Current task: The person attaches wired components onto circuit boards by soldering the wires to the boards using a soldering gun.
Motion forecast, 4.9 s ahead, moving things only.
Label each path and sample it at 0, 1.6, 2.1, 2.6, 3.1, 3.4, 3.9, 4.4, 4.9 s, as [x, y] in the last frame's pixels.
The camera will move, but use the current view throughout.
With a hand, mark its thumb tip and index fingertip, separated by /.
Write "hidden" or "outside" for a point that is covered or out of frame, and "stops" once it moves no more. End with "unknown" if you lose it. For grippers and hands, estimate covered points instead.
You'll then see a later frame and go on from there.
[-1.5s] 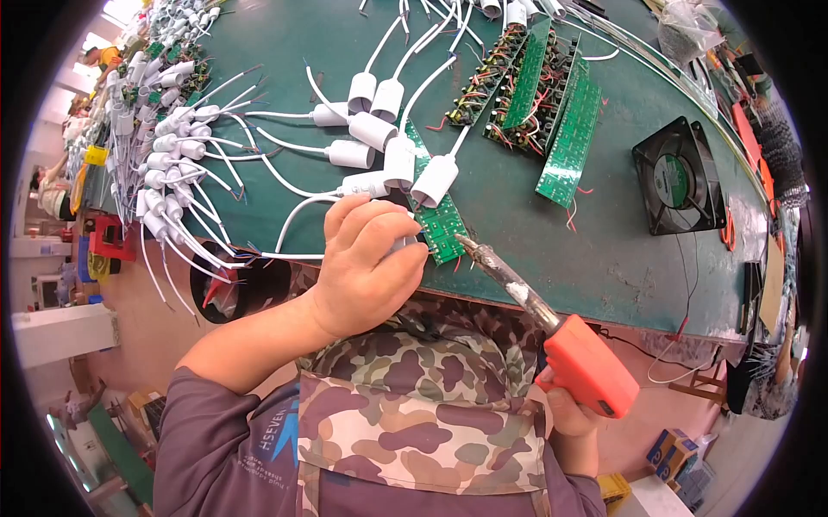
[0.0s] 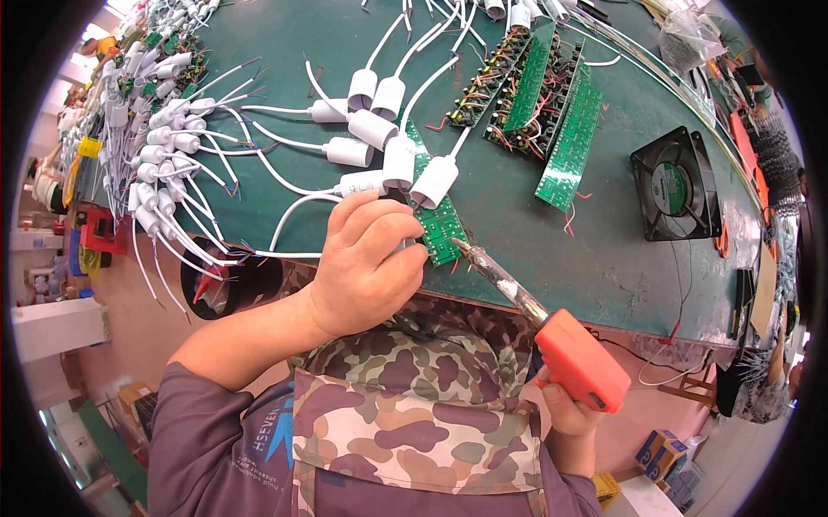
orange soldering gun: [572, 352] [553, 355] [580, 356] [583, 355] [615, 361] [629, 357] [634, 373] [648, 360] [689, 355]
green circuit board with white wired housings attached: [427, 198] [427, 198] [427, 198] [427, 198] [427, 198] [427, 198] [419, 193] [417, 202] [372, 202]
left hand: [409, 263]/[415, 256] [412, 262]/[421, 257] [412, 263]/[420, 256] [418, 249]/[422, 237] [438, 166]/[448, 110] [330, 153]/[303, 100] [419, 159]/[418, 132] [405, 194]/[420, 170] [313, 194]/[315, 169]
right hand: [537, 387]/[548, 360] [519, 392]/[550, 347] [545, 387]/[553, 367] [548, 386]/[564, 357] [577, 400]/[596, 361] [596, 394]/[615, 352] [596, 414]/[611, 364] [611, 386]/[635, 350] [651, 388]/[689, 359]

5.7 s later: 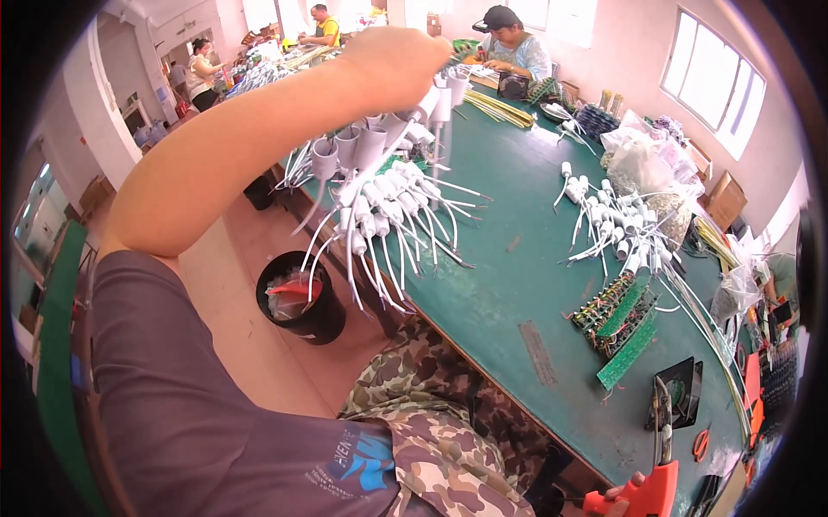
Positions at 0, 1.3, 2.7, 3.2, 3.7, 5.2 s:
orange soldering gun: [655, 489] [651, 479] [638, 514] [639, 506] [646, 489] [636, 489]
long green circuit board strip: [602, 300] [602, 300] [582, 329] [586, 335] [603, 341] [603, 341]
left hand: [423, 77]/[417, 64] [584, 294]/[590, 274] [557, 323]/[560, 303] [559, 328]/[553, 308] [582, 293]/[576, 266] [586, 250]/[583, 245]
right hand: [627, 498]/[655, 479] [621, 492]/[641, 473] outside/[631, 505] outside/[628, 497] [616, 502]/[636, 483] [604, 502]/[622, 482]

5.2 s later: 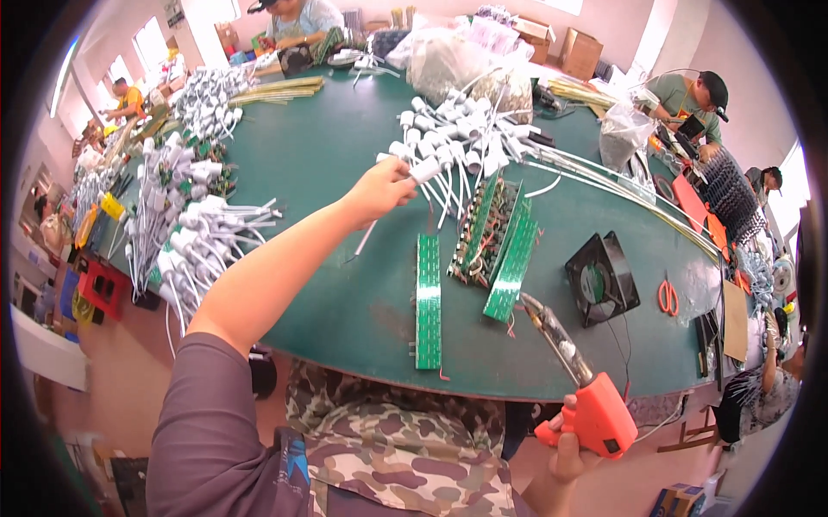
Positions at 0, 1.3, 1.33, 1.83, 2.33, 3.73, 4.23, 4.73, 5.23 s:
orange soldering gun: [599, 407] [570, 396] [570, 394] [555, 387] [531, 355] [518, 332] stops
white cylindrical housing with cable: [389, 163] [375, 264] [374, 264] [378, 261] [389, 255] [392, 258] stops
left hand: [413, 182]/[409, 178] [388, 268]/[390, 258] [387, 267]/[389, 258] [391, 261]/[391, 255] [406, 258]/[407, 254] stops
right hand: [565, 439]/[578, 405] [538, 433]/[546, 402] [536, 431]/[545, 401] [519, 427]/[538, 387] [503, 397]/[519, 362] [493, 372]/[510, 334] [492, 366]/[507, 338] [496, 366]/[512, 328] [496, 368]/[514, 328]

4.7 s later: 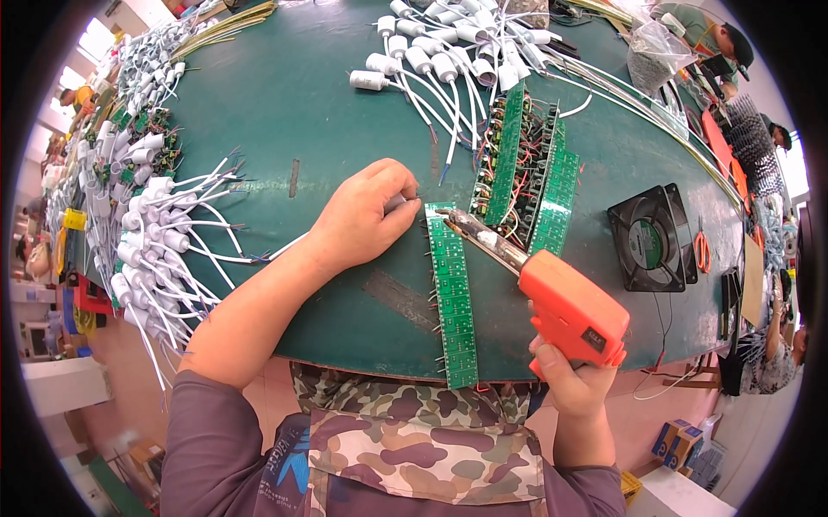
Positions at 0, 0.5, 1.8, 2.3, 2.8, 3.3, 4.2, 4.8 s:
orange soldering gun: [565, 301] [565, 301] [562, 291] [550, 279] [540, 273] [538, 272] [560, 284] [564, 288]
right hand: [537, 354]/[557, 303] [537, 356]/[559, 303] [534, 342]/[552, 301] [530, 328]/[543, 284] [525, 321]/[535, 279] [520, 322]/[533, 280] [531, 336]/[552, 292] [539, 342]/[557, 293]

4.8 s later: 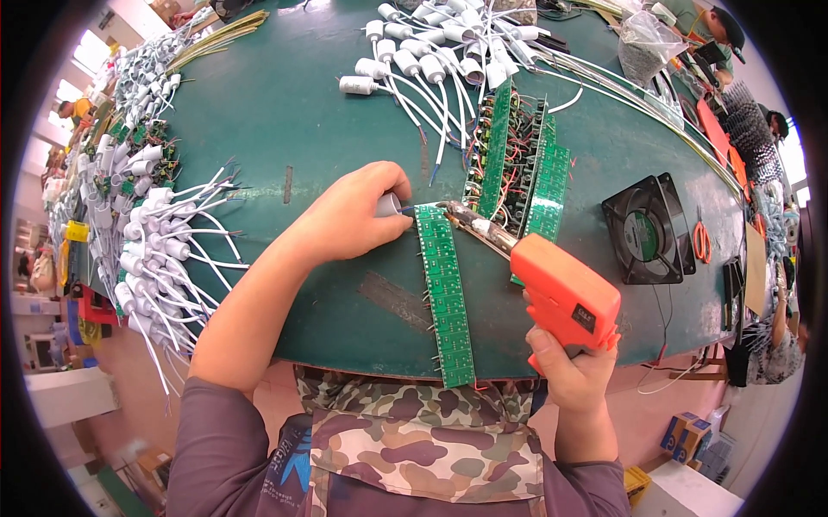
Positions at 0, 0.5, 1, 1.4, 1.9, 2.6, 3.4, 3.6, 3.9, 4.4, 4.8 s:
orange soldering gun: [558, 283] [554, 283] [540, 273] [542, 273] [536, 271] [528, 272] [561, 287] [564, 291] [580, 299] [600, 311] [584, 308]
white cylindrical housing with cable: [357, 85] [357, 85] [357, 85] [357, 85] [357, 85] [357, 85] [357, 85] [357, 85] [363, 85] [269, 6] [302, 173]
left hand: [400, 219]/[397, 198] [401, 213]/[395, 210] [405, 210]/[400, 206] [400, 214]/[397, 208] [403, 214]/[399, 208] [402, 213]/[400, 208] [407, 213]/[400, 209] [410, 213]/[402, 208] [382, 102]/[365, 86] [306, 6]/[268, 3] [300, 191]/[307, 170]
right hand: [534, 339]/[550, 289] [527, 337]/[545, 294] [518, 325]/[534, 280] [522, 323]/[537, 275] [515, 323]/[531, 277] [508, 323]/[527, 275] [537, 338]/[554, 293] [537, 341]/[556, 301] [549, 353]/[568, 310] [564, 361]/[586, 316] [555, 358]/[575, 319]

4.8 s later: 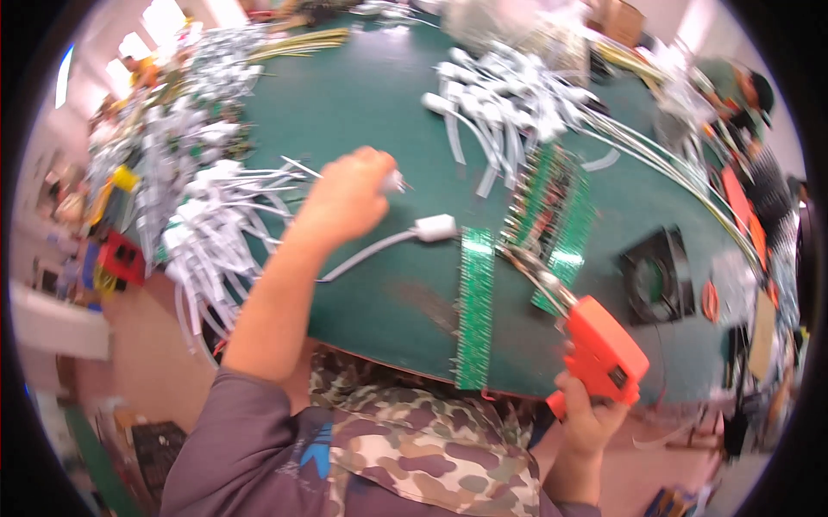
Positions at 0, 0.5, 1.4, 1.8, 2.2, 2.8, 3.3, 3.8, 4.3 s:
orange soldering gun: [600, 341] [600, 343] [585, 318] [568, 302] [563, 296] [581, 301] [589, 324] [596, 339] [600, 349]
white cylindrical housing with cable: [435, 229] [442, 238] [455, 232] stops
white cylindrical housing with cable: [387, 180] [384, 198] stops
left hand: [382, 194]/[391, 178] [460, 249]/[468, 222] [468, 235]/[467, 231] [467, 234]/[467, 230] unknown
right hand: [568, 383]/[591, 351] [570, 381]/[591, 347] [557, 361]/[579, 322] [548, 342]/[562, 308] [538, 337]/[557, 307] [547, 341]/[568, 311] [557, 366]/[581, 328] [561, 380]/[586, 341] [563, 389]/[589, 350]

